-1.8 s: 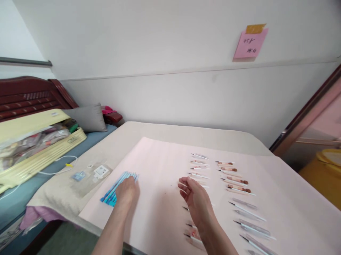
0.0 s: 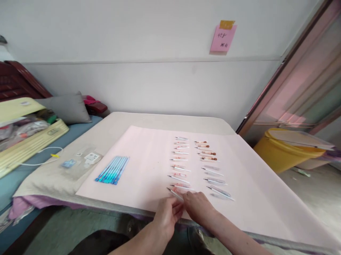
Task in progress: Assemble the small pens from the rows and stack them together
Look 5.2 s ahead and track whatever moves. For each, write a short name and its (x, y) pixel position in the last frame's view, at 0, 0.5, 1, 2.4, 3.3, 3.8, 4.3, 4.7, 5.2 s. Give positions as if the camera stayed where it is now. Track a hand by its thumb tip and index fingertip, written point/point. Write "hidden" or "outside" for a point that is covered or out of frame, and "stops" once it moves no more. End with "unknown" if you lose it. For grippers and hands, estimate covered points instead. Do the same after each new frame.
white pen refill: (175, 194) (172, 191) (169, 191) (169, 175) (159, 177) (152, 173) (157, 179) (158, 180) hidden
pink patterned pen barrel: (180, 191) (180, 191) (180, 191) (180, 191) (180, 191) (174, 191) (169, 193) (169, 195) (162, 188)
left hand: (179, 199)/(181, 197) (178, 197)/(180, 197) (176, 194)/(176, 194) (157, 165)/(156, 167) (155, 166)/(155, 166) (149, 164)/(149, 163) (153, 167)/(153, 167) (155, 168)/(154, 169) (159, 171)/(160, 173)
right hand: (188, 204)/(180, 195) (185, 202)/(179, 195) (181, 202)/(178, 198) (183, 179)/(180, 184) (178, 182)/(180, 186) (180, 194)/(177, 193) (172, 195)/(171, 199) (173, 197)/(172, 202) (165, 194)/(162, 196)

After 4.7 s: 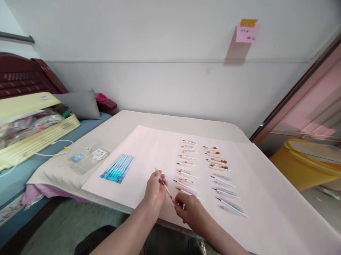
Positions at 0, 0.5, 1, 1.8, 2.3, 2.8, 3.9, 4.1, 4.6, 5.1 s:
pink patterned pen barrel: (174, 201) (169, 192) (172, 194) (194, 185) (205, 183) (184, 173) (183, 174) stops
left hand: (161, 171)/(160, 171) (165, 175)/(166, 177) (167, 172)/(168, 175) (175, 169)/(173, 167) (181, 163)/(179, 161) (168, 161)/(167, 159) (168, 161)/(166, 164) stops
right hand: (178, 204)/(178, 209) (170, 200)/(167, 201) (175, 198)/(173, 196) (182, 186)/(181, 187) (187, 181)/(184, 181) (179, 181)/(176, 180) stops

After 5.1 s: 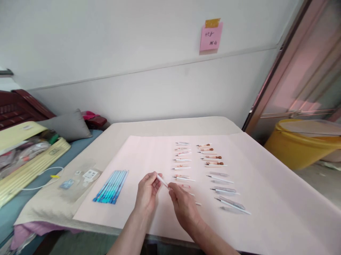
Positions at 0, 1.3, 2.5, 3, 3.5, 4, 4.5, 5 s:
pink patterned pen barrel: (166, 185) (167, 188) (167, 185) (127, 177) (129, 176) (122, 188) stops
white pen refill: (198, 204) (198, 204) (198, 204) (198, 204) (198, 204) (198, 204) (177, 197) (172, 195)
left hand: (156, 172)/(157, 174) (158, 173)/(159, 176) (168, 178)/(166, 171) (129, 176)/(129, 173) (130, 178)/(129, 179) (158, 178)/(156, 180) (178, 205)/(175, 202) (174, 201)/(168, 195)
right hand: (171, 191)/(167, 190) (171, 192)/(168, 193) (171, 190)/(168, 189) (173, 188)/(172, 186) (194, 174)/(191, 174) (196, 203)/(192, 203) (193, 207)/(187, 204) (184, 207)/(179, 204)

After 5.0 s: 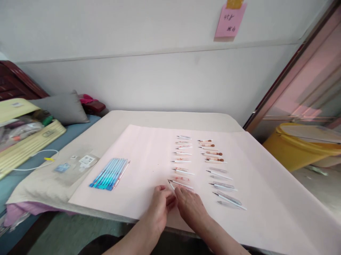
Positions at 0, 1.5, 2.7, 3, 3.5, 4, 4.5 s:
white pen refill: (172, 186) (173, 184) (159, 177) (160, 178) (163, 178) hidden hidden
pink patterned pen barrel: (178, 186) hidden (178, 187) (173, 187) (171, 185) (170, 183) (169, 182)
left hand: (174, 192)/(167, 186) (173, 181)/(172, 177) (157, 172)/(153, 170) (158, 172)/(155, 171) (166, 177)/(162, 175) (166, 175)/(164, 174) (165, 174)/(162, 174)
right hand: (182, 198)/(177, 195) (182, 192)/(177, 188) (186, 190)/(183, 190) (182, 192)/(180, 192) (181, 191)/(178, 192) (181, 190)/(180, 193) (173, 190)/(170, 184)

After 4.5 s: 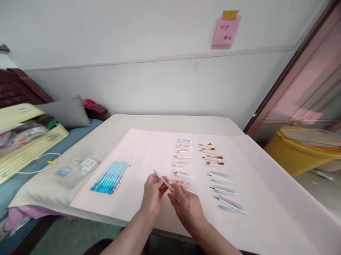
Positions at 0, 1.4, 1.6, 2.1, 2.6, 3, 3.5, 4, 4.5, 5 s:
pink patterned pen barrel: (169, 186) (170, 184) (169, 184) (170, 184) (169, 185) (170, 185) (170, 184) (170, 184) (144, 176) (129, 171)
left hand: (165, 177)/(163, 177) (161, 173)/(160, 168) (160, 172)/(159, 168) (161, 172)/(159, 167) (161, 172)/(158, 168) (162, 173)/(159, 169) (165, 176)/(161, 169) (166, 177)/(163, 171) (148, 169)/(147, 169) (130, 169)/(127, 173)
right hand: (174, 193)/(171, 188) (175, 185)/(175, 197) (175, 185)/(174, 197) (175, 185)/(175, 197) (175, 186)/(176, 199) (175, 185)/(174, 196) (176, 183)/(173, 192) (175, 184)/(172, 191) (175, 185)/(173, 192) (192, 171)/(189, 176)

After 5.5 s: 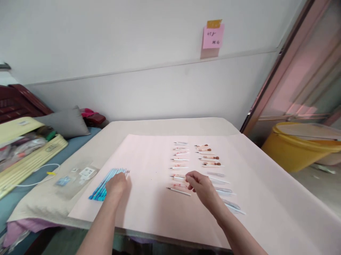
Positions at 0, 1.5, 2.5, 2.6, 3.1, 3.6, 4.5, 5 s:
pink patterned pen barrel: (127, 175) (120, 187) stops
white pen refill: (179, 191) (160, 190) (156, 189) (155, 189) (158, 189) (153, 183) (145, 178) (151, 180)
pink patterned pen barrel: (179, 186) (179, 186) (179, 186) (179, 186) (179, 186) (179, 186) (167, 185) (167, 184)
left hand: (125, 179)/(125, 179) (169, 187)/(168, 189) (154, 175)/(155, 177) (156, 176)/(157, 178) (169, 184)/(170, 187) (159, 178)/(157, 179) (147, 173)/(145, 175) (155, 175)/(156, 177)
right hand: (188, 177)/(186, 181) (173, 193)/(173, 195) (174, 196)/(173, 199) (173, 195)/(173, 199) (170, 193)/(174, 192) (187, 176)/(186, 179) (176, 192)/(175, 193) (177, 191)/(173, 192)

